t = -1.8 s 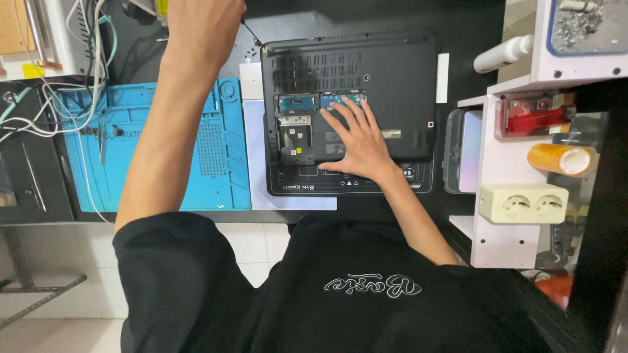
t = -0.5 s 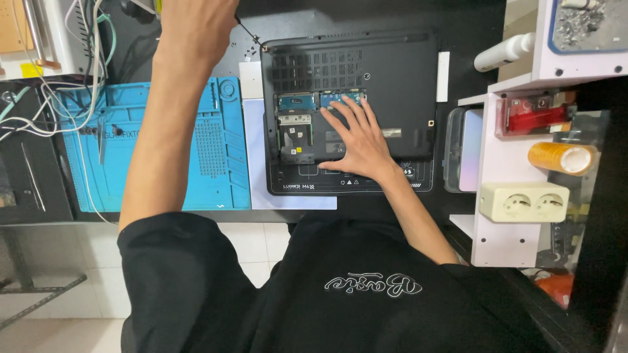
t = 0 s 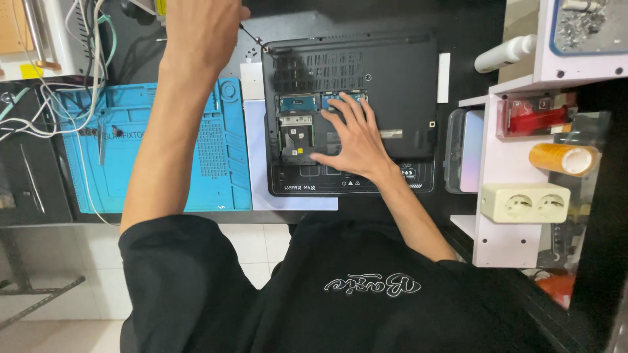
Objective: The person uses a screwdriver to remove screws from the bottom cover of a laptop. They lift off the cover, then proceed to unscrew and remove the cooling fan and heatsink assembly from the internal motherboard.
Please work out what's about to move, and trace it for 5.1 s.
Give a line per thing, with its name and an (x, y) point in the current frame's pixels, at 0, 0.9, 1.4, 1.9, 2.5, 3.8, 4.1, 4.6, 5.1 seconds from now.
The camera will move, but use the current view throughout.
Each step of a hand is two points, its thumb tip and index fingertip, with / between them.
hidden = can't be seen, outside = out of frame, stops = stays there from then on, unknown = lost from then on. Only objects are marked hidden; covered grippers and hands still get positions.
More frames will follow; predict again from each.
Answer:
black-handled screwdriver: (244, 29) (224, 51) (198, 94) (209, 151) (231, 152) (239, 157) stops
left hand: (244, 24)/(228, 13) (197, 36)/(187, 47) (168, 103)/(170, 112) (190, 165)/(194, 170) (226, 171)/(224, 172) (343, 168)/(332, 104) (338, 166)/(336, 98) (329, 169)/(336, 99) (328, 161)/(333, 79)
right hand: (316, 156)/(324, 112) (279, 60)/(279, 53) (269, 28)/(270, 24) (275, 31)/(269, 22) (353, 134)/(355, 94) (355, 167)/(337, 101) (354, 162)/(342, 97) (352, 161)/(341, 99) (334, 149)/(340, 93)

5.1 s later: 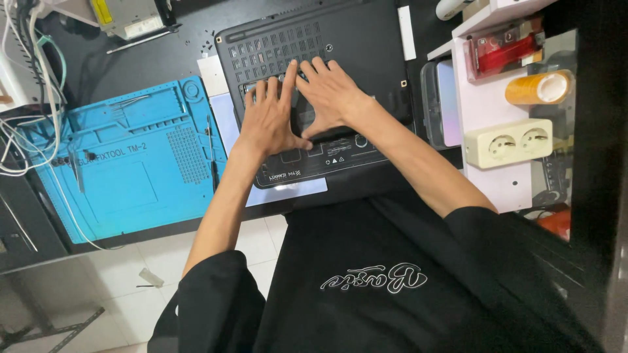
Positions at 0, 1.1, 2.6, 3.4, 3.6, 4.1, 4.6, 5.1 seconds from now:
left hand: (306, 147)/(290, 60) (335, 149)/(323, 84) (336, 150)/(340, 77) (334, 152)/(341, 83) (335, 152)/(341, 84) (335, 154)/(339, 83) (336, 152)/(340, 80) (333, 150)/(334, 75)
right hand: (309, 133)/(303, 73) (386, 95)/(412, 71) (366, 60)/(410, 33) (375, 57)/(397, 47) (381, 49)/(394, 48) (383, 39)/(394, 52) (403, 18)/(399, 23) (396, 27)/(383, 29)

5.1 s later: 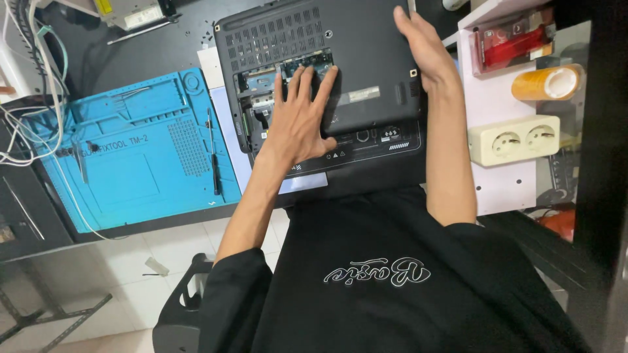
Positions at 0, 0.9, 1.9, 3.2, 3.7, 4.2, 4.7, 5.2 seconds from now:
black-handled screwdriver: (214, 155) hidden hidden outside outside outside stops
black laptop bottom cover: (318, 67) (289, 51) (231, 111) (327, 133) (337, 122) (279, 122) (189, 144) (150, 143)
left hand: (331, 143)/(331, 65) (238, 98)/(170, 61) (143, 220)/(179, 213) outside outside (193, 148)/(184, 139) (171, 226)/(187, 221) (175, 223)/(179, 220)
right hand: (397, 15)/(384, 17) (408, 39)/(409, 1) (372, 92)/(347, 31) (435, 160)/(439, 111) (438, 155)/(445, 110) (393, 133)/(388, 84) (239, 73)/(221, 57) (153, 59)/(134, 56)

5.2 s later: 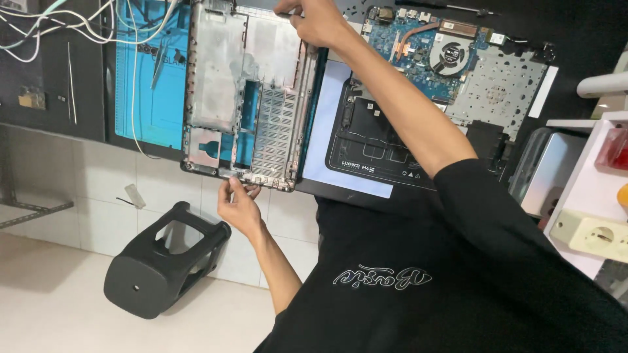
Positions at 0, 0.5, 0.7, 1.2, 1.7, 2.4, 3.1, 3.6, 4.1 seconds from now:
black-handled screwdriver: (451, 7) (451, 7) (451, 7) hidden hidden hidden hidden hidden (453, 32)
left hand: (234, 178)/(235, 176) (240, 174)/(236, 173) (241, 175)/(238, 174) (243, 175)/(242, 175) (240, 174)/(239, 174) (233, 164)/(225, 160) unknown
right hand: (294, 19)/(280, 8) (302, 21)/(295, 15) (301, 21)/(302, 16) (299, 22)/(308, 22) (293, 22)/(305, 25) (367, 56)/(367, 38) (457, 109)/(473, 88) (459, 107)/(475, 88) (464, 104)/(476, 90)

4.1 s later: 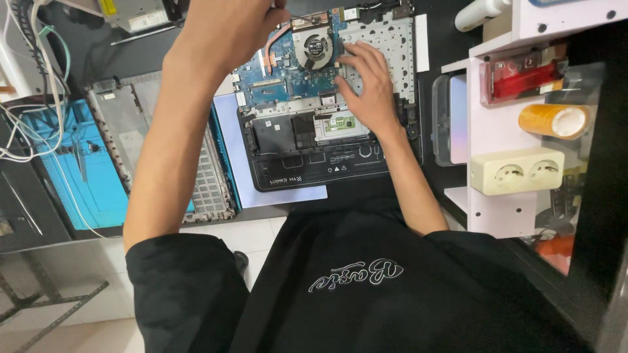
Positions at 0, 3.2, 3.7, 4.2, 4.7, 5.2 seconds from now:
black-handled screwdriver: (292, 17) hidden hidden (307, 5) (244, 28) (126, 74)
right hand: (339, 80)/(342, 63) (339, 77)/(333, 52) (339, 75)/(334, 51) (338, 60)/(350, 26) (302, 41)/(298, 32) (242, 14)/(231, 11)

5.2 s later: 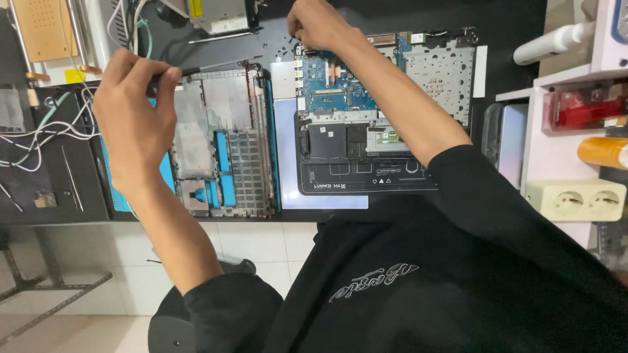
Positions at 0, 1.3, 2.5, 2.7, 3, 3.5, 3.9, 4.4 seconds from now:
black-handled screwdriver: (201, 69) (339, 63) hidden hidden hidden hidden hidden hidden
left hand: (174, 76)/(168, 78) (332, 62)/(324, 57) (354, 52)/(364, 42) (347, 53)/(350, 47) (354, 52)/(359, 43) (355, 53)/(358, 46) (354, 56)/(357, 48) (350, 59)/(358, 48)
right hand: (303, 33)/(294, 29) (385, 90)/(402, 51) (383, 90)/(393, 59) (383, 90)/(392, 59) (383, 90)/(393, 58) (383, 91)/(391, 59) stops

